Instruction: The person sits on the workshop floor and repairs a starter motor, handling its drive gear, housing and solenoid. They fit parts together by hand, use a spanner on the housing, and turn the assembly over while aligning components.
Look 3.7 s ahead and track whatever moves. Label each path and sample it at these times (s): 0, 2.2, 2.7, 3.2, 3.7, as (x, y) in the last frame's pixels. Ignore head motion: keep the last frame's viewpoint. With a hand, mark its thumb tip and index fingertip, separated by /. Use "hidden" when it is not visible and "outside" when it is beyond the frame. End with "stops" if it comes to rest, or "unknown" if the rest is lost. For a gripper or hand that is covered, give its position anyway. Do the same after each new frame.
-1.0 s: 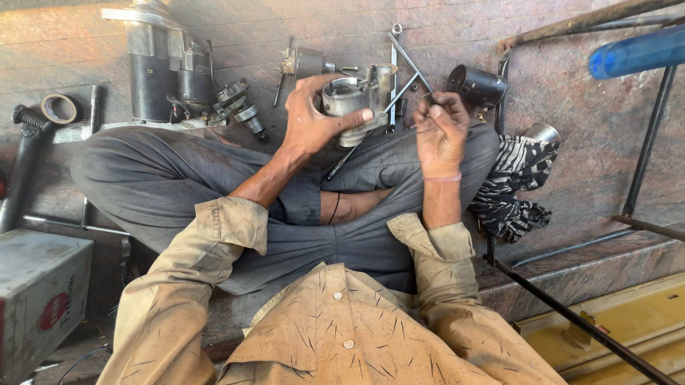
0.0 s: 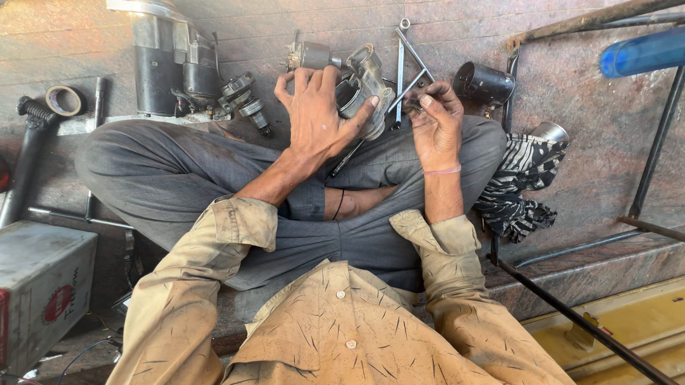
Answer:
silver starter motor housing: (362, 94) hidden (368, 113) stops
dark flat metal file: (415, 104) hidden (417, 97) (426, 92) (429, 82)
left hand: (375, 105)/(338, 82) (396, 85)/(369, 44) (388, 119)/(377, 51) (377, 124)/(370, 56) (376, 118)/(369, 53)
right hand: (424, 101)/(432, 90) (395, 64)/(408, 58) (401, 97)/(439, 66) (408, 98)/(454, 74) (403, 101)/(444, 75)

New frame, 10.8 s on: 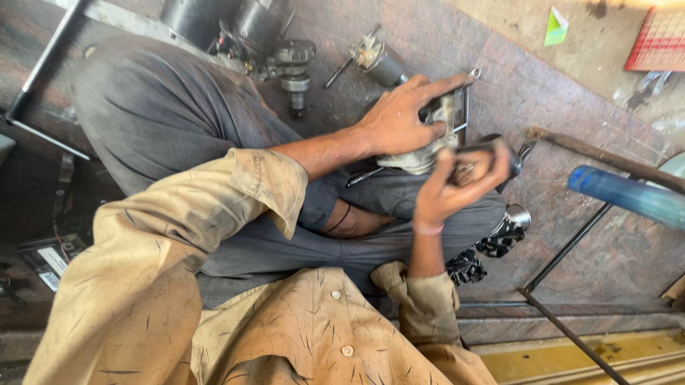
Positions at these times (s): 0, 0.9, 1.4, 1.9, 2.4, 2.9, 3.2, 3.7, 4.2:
dark flat metal file: (471, 148) (482, 148) (488, 142) (497, 142) (484, 146) (457, 155) (450, 159) stops
left hand: (440, 131)/(466, 74) (453, 98)/(465, 79) (457, 100)/(466, 78) (462, 100)/(469, 72) (454, 112)/(464, 78) (441, 128)/(457, 79) (430, 125)/(453, 77) (428, 124)/(452, 77) (424, 123)/(450, 77)
right hand: (451, 145)/(507, 139) (462, 146)/(513, 139) (465, 142)/(514, 138) (463, 143)/(513, 141) (461, 146)/(511, 141) (437, 157)/(480, 146) (430, 160)/(475, 154) stops

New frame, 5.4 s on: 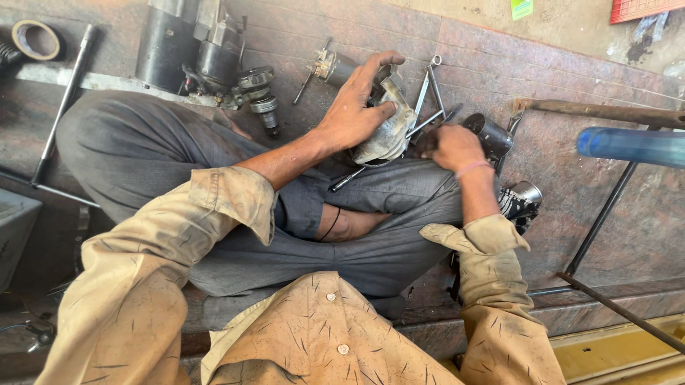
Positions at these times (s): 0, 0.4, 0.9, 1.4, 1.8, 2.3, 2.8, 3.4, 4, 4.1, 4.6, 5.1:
silver starter motor housing: (383, 123) (381, 130) (374, 133) (371, 134) (368, 135) (368, 135) (367, 135) (368, 133) (375, 127) (375, 127) (375, 128) (370, 129)
small thin scraper blade: hidden hidden (402, 110) (400, 107) (397, 106) (397, 107) (396, 110) (392, 123) (375, 143) (375, 142) (371, 148) (380, 132)
left hand: (392, 109)/(399, 57) (388, 106)/(379, 73) (392, 96)/(369, 77) (383, 97)/(364, 80) (381, 99)/(363, 81) (380, 98)/(361, 80) (380, 95)/(361, 78) (381, 91)/(362, 73) (382, 88)/(362, 71) (382, 88)/(362, 71) (386, 73)/(363, 72) (375, 77)/(362, 70)
right hand: (427, 154)/(431, 143) (424, 149)/(434, 131) (402, 120)/(410, 118) (396, 122)/(406, 124) (394, 121)/(402, 122) (394, 122)/(405, 127) (390, 125)/(401, 131) (389, 126)/(398, 134) (368, 142)/(380, 150) (369, 141)/(382, 150) (363, 163)/(376, 136) (367, 148)/(383, 118)

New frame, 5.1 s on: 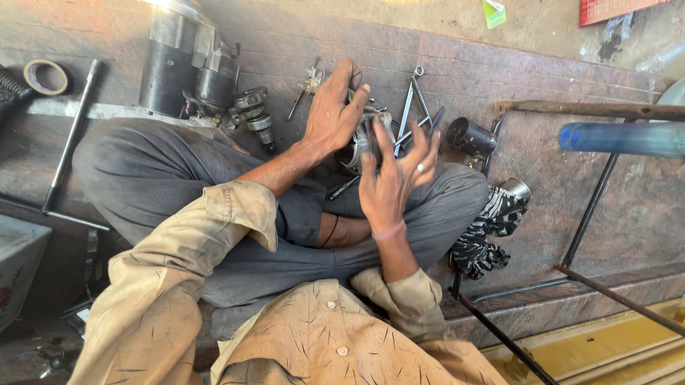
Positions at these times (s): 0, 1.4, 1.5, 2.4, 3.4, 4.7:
small thin scraper blade: (371, 139) (400, 141) (401, 139) (400, 153) (400, 145) (402, 140)
left hand: (363, 89)/(351, 84) (393, 126)/(374, 102) (394, 127)/(374, 102) (395, 132)/(380, 103) (394, 128)/(383, 100) (395, 129)/(385, 99)
right hand: (360, 154)/(373, 126) (395, 140)/(402, 131) (395, 139)/(402, 131) (393, 144)/(399, 147) (393, 138)/(398, 143) (394, 134)/(402, 134)

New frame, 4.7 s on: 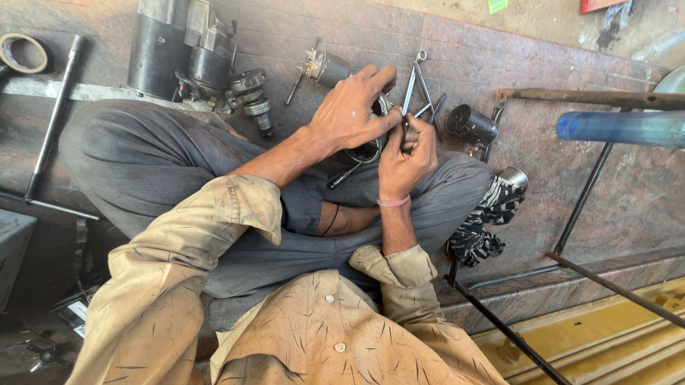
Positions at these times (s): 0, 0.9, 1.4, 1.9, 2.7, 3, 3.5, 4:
left hand: (398, 114)/(388, 83) (398, 116)/(388, 85) (399, 116)/(389, 84) (405, 113)/(400, 68) (405, 111)/(399, 63) (402, 115)/(393, 76) (399, 115)/(389, 78) (398, 115)/(386, 82)
right hand: (396, 120)/(404, 120) (397, 124)/(404, 128) (395, 124)/(402, 130) (400, 123)/(402, 110) (400, 125)/(405, 122) (399, 130)/(406, 128) (399, 134)/(406, 133) (395, 123)/(402, 121)

